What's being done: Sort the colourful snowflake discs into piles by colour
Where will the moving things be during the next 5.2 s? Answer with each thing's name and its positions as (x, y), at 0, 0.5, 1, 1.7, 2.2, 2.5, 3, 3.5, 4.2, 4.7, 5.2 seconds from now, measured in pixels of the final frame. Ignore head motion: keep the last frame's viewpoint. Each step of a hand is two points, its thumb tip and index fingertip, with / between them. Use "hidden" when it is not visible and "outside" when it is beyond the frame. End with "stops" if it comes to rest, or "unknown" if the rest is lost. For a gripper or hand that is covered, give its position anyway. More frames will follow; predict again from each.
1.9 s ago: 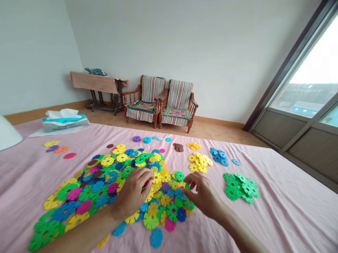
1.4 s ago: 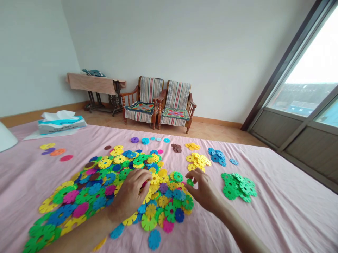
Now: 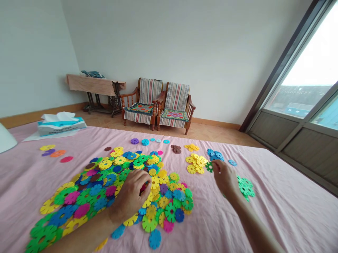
small pink disc: (160, 153) (160, 153) (160, 153) (160, 153) (160, 153) (160, 153) (160, 153) (160, 159) (156, 174) stops
yellow snowflake disc: hidden hidden hidden hidden hidden hidden hidden hidden (161, 191) (162, 191) (184, 169)
left hand: (150, 182)/(151, 185) (150, 182)/(152, 186) (150, 182)/(151, 186) (150, 181)/(152, 183) (163, 157)/(160, 151) (166, 159)/(159, 154) (161, 182)/(157, 177) (158, 160)/(164, 162) (146, 173)/(157, 174) (142, 199)/(152, 196) (139, 193)/(145, 191)
right hand: (214, 164)/(210, 165) (246, 173)/(244, 176) (177, 179)/(173, 174) (178, 179)/(173, 179) (178, 178)/(174, 179) (179, 179)/(174, 179) (179, 179)/(174, 180) (179, 179)/(174, 180) (179, 179)/(174, 179) (163, 199)/(159, 185) (185, 170)/(183, 170)

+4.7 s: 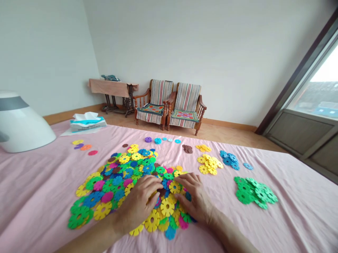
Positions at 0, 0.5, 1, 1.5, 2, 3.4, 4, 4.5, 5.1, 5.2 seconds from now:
yellow snowflake disc: (175, 187) (197, 168) (214, 164) hidden hidden hidden hidden hidden hidden hidden
left hand: (158, 191)/(167, 190) (155, 185)/(160, 184) (153, 183)/(157, 183) (153, 183)/(157, 183) (153, 183)/(157, 183) (146, 177)/(153, 173) (144, 174)/(149, 171) (146, 175)/(151, 175) unknown
right hand: (177, 194)/(173, 180) (198, 168)/(196, 168) (219, 166)/(218, 162) (184, 180)/(175, 172) (181, 180)/(177, 172) (149, 234)/(142, 203) (144, 243)/(129, 239) (166, 196)/(160, 186) (164, 200)/(162, 188) (165, 199)/(165, 190)

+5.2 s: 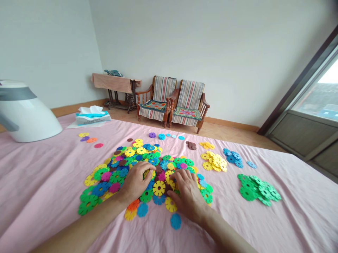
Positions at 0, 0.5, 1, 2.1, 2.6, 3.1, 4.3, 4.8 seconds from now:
yellow snowflake disc: (170, 179) (176, 181) (219, 164) hidden hidden hidden hidden hidden
green snowflake disc: hidden (190, 162) (190, 162) (190, 162) (190, 163) (221, 165) hidden hidden
green snowflake disc: hidden hidden hidden hidden hidden (206, 195) (206, 192) (246, 173)
right hand: (170, 191)/(170, 182) (178, 179)/(179, 182) (223, 162)/(224, 161) (193, 182)/(183, 178) (189, 164)/(186, 159) (225, 163)/(221, 162) (205, 199)/(203, 191) (245, 172)/(242, 168)

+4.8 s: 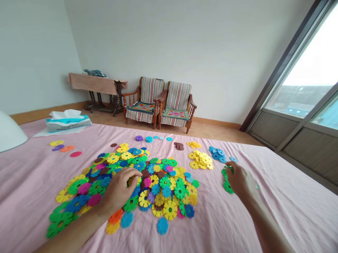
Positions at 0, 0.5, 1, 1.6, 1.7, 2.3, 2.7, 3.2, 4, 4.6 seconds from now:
small yellow snowflake disc: hidden hidden hidden hidden hidden (177, 173) (178, 174) (179, 176) (199, 151) (199, 145)
right hand: (228, 168)/(225, 165) (224, 166)/(221, 164) (180, 185)/(176, 175) (183, 181)/(176, 176) (190, 175)/(184, 172) (177, 175)/(174, 173) (180, 174)/(176, 176) (179, 176)/(178, 181) (199, 151)/(198, 152) (201, 146)/(200, 145)

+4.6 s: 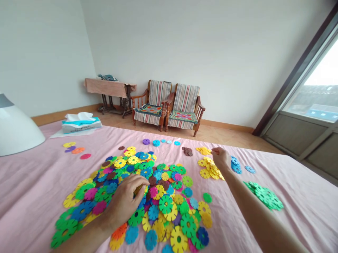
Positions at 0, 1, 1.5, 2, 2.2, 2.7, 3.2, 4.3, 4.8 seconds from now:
small yellow snowflake disc: (207, 221) (208, 218) (209, 174) (210, 151) hidden hidden hidden hidden hidden
yellow snowflake disc: (204, 209) (204, 209) (204, 209) (204, 209) (204, 209) (204, 209) (204, 209) (220, 178) hidden
right hand: (212, 152)/(211, 150) (213, 224)/(207, 217) unknown

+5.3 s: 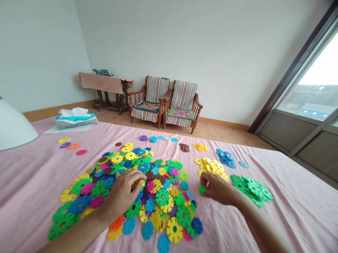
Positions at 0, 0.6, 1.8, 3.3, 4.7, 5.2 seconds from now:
small green disc: (202, 189) (198, 186) (174, 182) (166, 149) stops
left hand: (143, 180)/(147, 181) (143, 180)/(147, 181) (170, 184)/(171, 186) (168, 173)/(170, 174) (159, 162)/(161, 163) (157, 161)/(156, 166)
right hand: (207, 193)/(204, 188) (202, 185)/(199, 184) (179, 186)/(179, 185) (190, 175)/(188, 174) stops

